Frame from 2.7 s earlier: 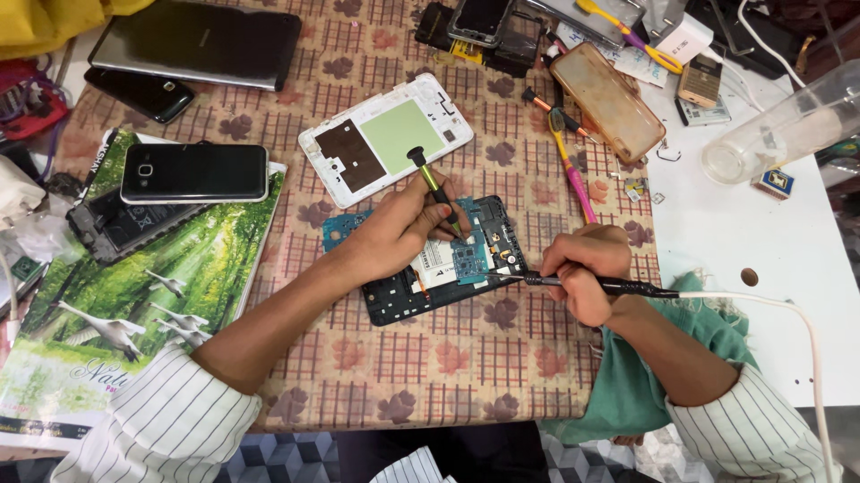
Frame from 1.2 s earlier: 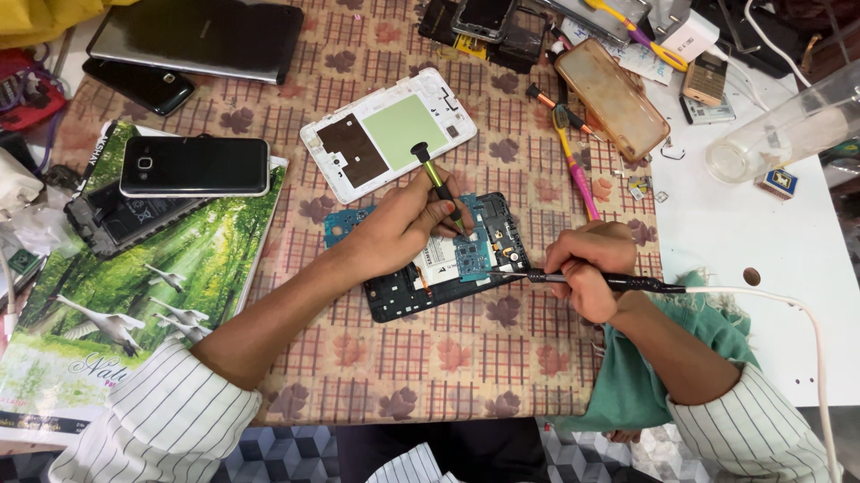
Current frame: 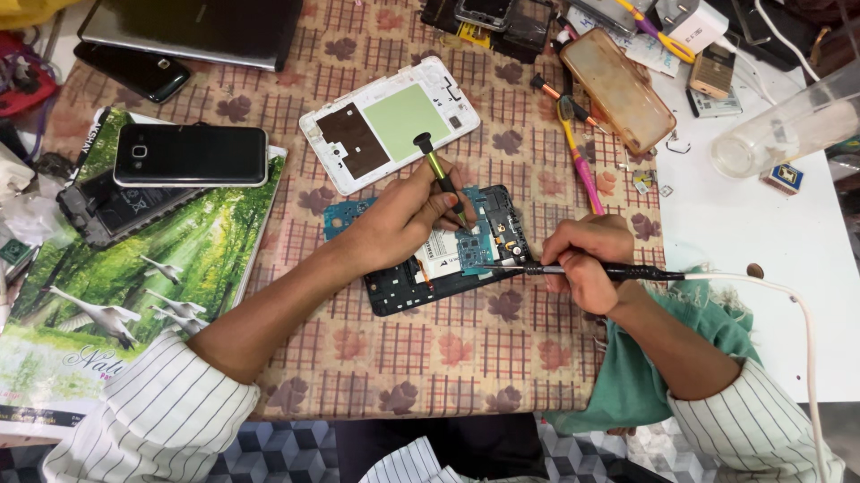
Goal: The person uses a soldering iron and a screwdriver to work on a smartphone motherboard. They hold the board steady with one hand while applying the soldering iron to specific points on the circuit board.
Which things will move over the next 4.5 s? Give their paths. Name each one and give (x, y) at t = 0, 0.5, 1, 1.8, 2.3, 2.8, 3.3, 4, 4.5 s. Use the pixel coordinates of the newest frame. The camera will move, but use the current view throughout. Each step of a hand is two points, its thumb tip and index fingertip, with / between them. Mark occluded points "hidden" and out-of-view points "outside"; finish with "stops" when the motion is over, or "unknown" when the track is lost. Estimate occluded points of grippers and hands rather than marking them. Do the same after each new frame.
black corded soldering iron: (609, 271) (608, 267) (597, 267) (592, 277) (597, 274) (596, 268) (597, 265) (594, 259) (595, 258)

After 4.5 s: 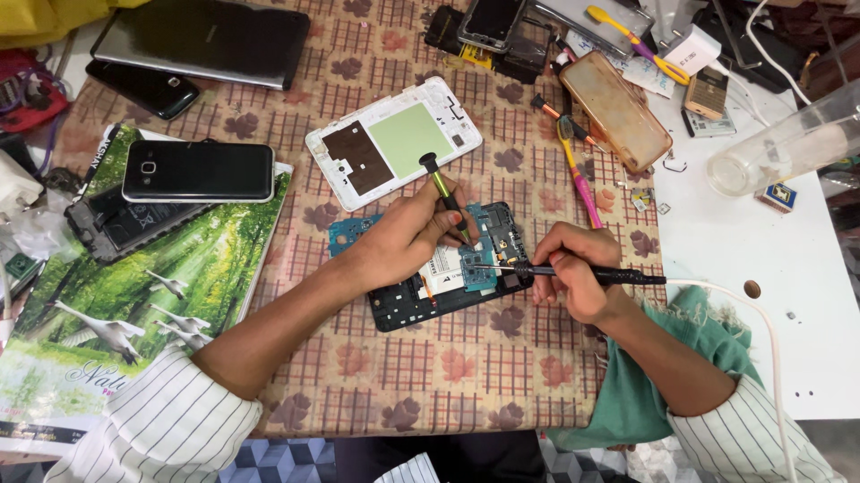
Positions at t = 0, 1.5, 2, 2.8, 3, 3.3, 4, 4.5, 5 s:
black corded soldering iron: (595, 274) (596, 271) (597, 270) (602, 267) (597, 266) (598, 266) (605, 265) stops
right hand: (562, 257)/(544, 267) (564, 252)/(545, 262) (566, 252)/(547, 260) (569, 247)/(549, 258) (566, 250)/(546, 260) (567, 250)/(548, 258) (575, 249)/(554, 258) stops

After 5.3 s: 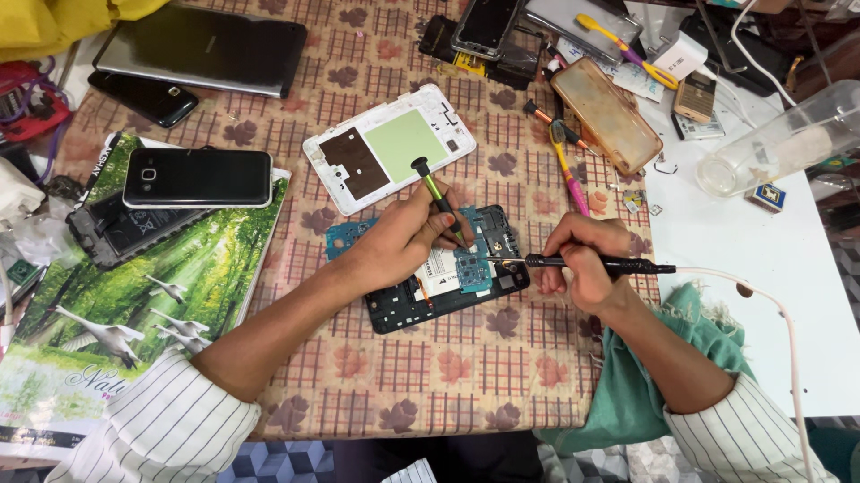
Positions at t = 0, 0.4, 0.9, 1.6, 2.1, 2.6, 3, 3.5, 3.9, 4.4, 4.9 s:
black corded soldering iron: (606, 264) (609, 266) (602, 265) (600, 265) (601, 264) (601, 263) (600, 262) (595, 261) (585, 261) (590, 262) (592, 265)
right hand: (573, 248)/(556, 260) (576, 248)/(557, 260) (571, 248)/(551, 260) (568, 248)/(549, 258) (570, 248)/(551, 258) (570, 247)/(552, 258) (570, 246)/(551, 257) (565, 245)/(548, 257) (556, 243)/(542, 258) (562, 247)/(544, 260) (560, 250)/(544, 262)

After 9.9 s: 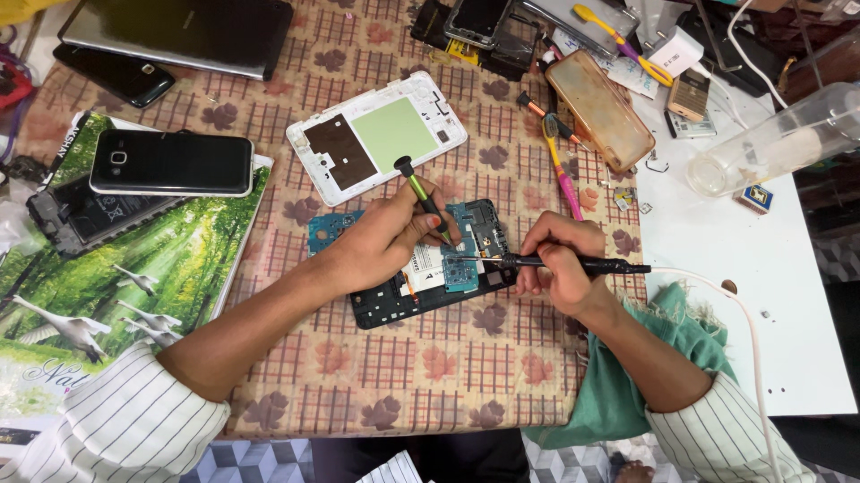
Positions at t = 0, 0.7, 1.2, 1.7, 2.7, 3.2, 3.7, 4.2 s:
black corded soldering iron: (580, 264) (581, 263) (583, 265) (584, 265) (576, 257) (578, 258) (578, 255) (573, 283)
right hand: (549, 247)/(534, 258) (549, 246)/(534, 257) (551, 246)/(534, 258) (551, 247)/(535, 258) (546, 244)/(532, 255) (548, 244)/(532, 254) (549, 244)/(533, 255) (547, 266)/(528, 271)

